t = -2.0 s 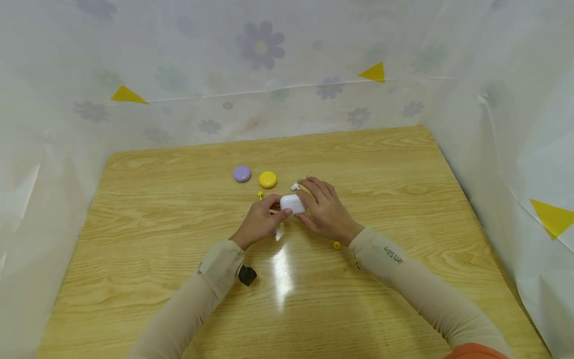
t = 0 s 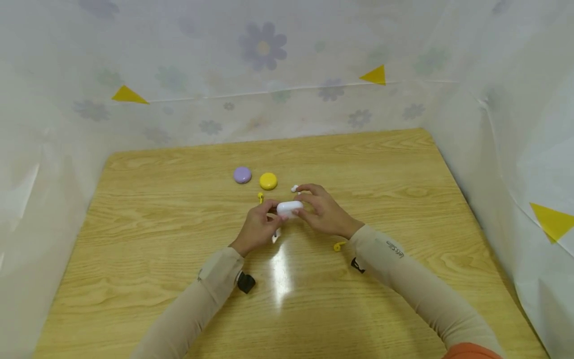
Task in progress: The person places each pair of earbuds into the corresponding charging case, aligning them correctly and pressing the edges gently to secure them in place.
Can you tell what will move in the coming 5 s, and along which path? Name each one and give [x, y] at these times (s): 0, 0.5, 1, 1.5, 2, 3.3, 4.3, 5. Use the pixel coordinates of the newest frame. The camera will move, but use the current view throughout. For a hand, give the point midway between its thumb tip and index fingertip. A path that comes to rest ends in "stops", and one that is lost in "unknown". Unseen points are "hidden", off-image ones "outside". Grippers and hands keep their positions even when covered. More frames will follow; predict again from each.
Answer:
right hand: [297, 210] [297, 208] [297, 206] [298, 205] [298, 204] [301, 198] [328, 194] [336, 220]

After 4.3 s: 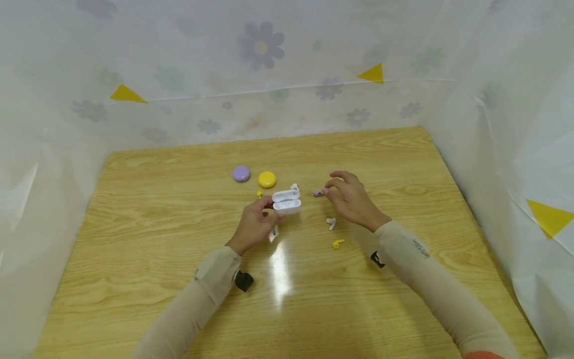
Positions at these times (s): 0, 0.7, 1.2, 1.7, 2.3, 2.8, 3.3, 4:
white earbud: [331, 222] [331, 222] [330, 222] [330, 217] [324, 197] [316, 191] [308, 192] [300, 197]
right hand: [326, 192] [335, 218] [334, 222] [334, 217] [327, 198] [320, 192] [311, 195] [305, 199]

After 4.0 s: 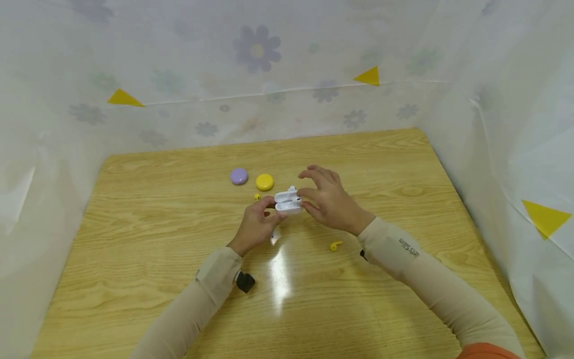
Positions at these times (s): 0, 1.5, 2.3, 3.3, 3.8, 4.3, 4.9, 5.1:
white charging case: [288, 204] [287, 206] [289, 208] [279, 206] stops
white earbud: [296, 199] [294, 207] [296, 208] [285, 206] stops
left hand: [288, 209] [288, 210] [287, 213] [277, 212] stops
right hand: [302, 200] [299, 206] [303, 171] [297, 187] [297, 185] [295, 188] [293, 193] [292, 193]

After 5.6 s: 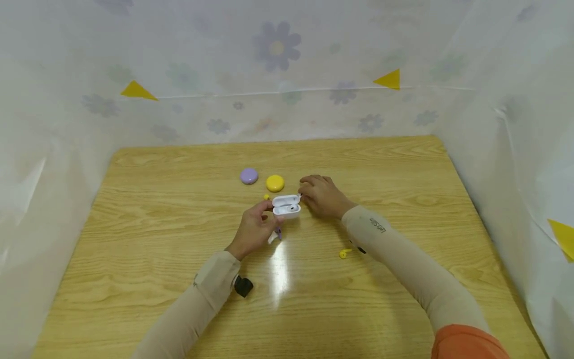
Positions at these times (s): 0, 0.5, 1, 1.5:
white earbud: [300, 196] [303, 201] [302, 197] [305, 184]
right hand: [303, 196] [304, 201] [305, 196] [309, 183]

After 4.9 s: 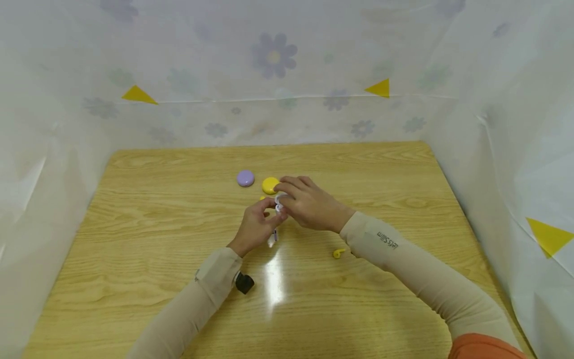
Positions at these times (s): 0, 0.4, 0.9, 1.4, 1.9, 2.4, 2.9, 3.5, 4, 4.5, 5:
right hand: [284, 206] [283, 206] [282, 206] [282, 206] [283, 207] [289, 194] [290, 204] stops

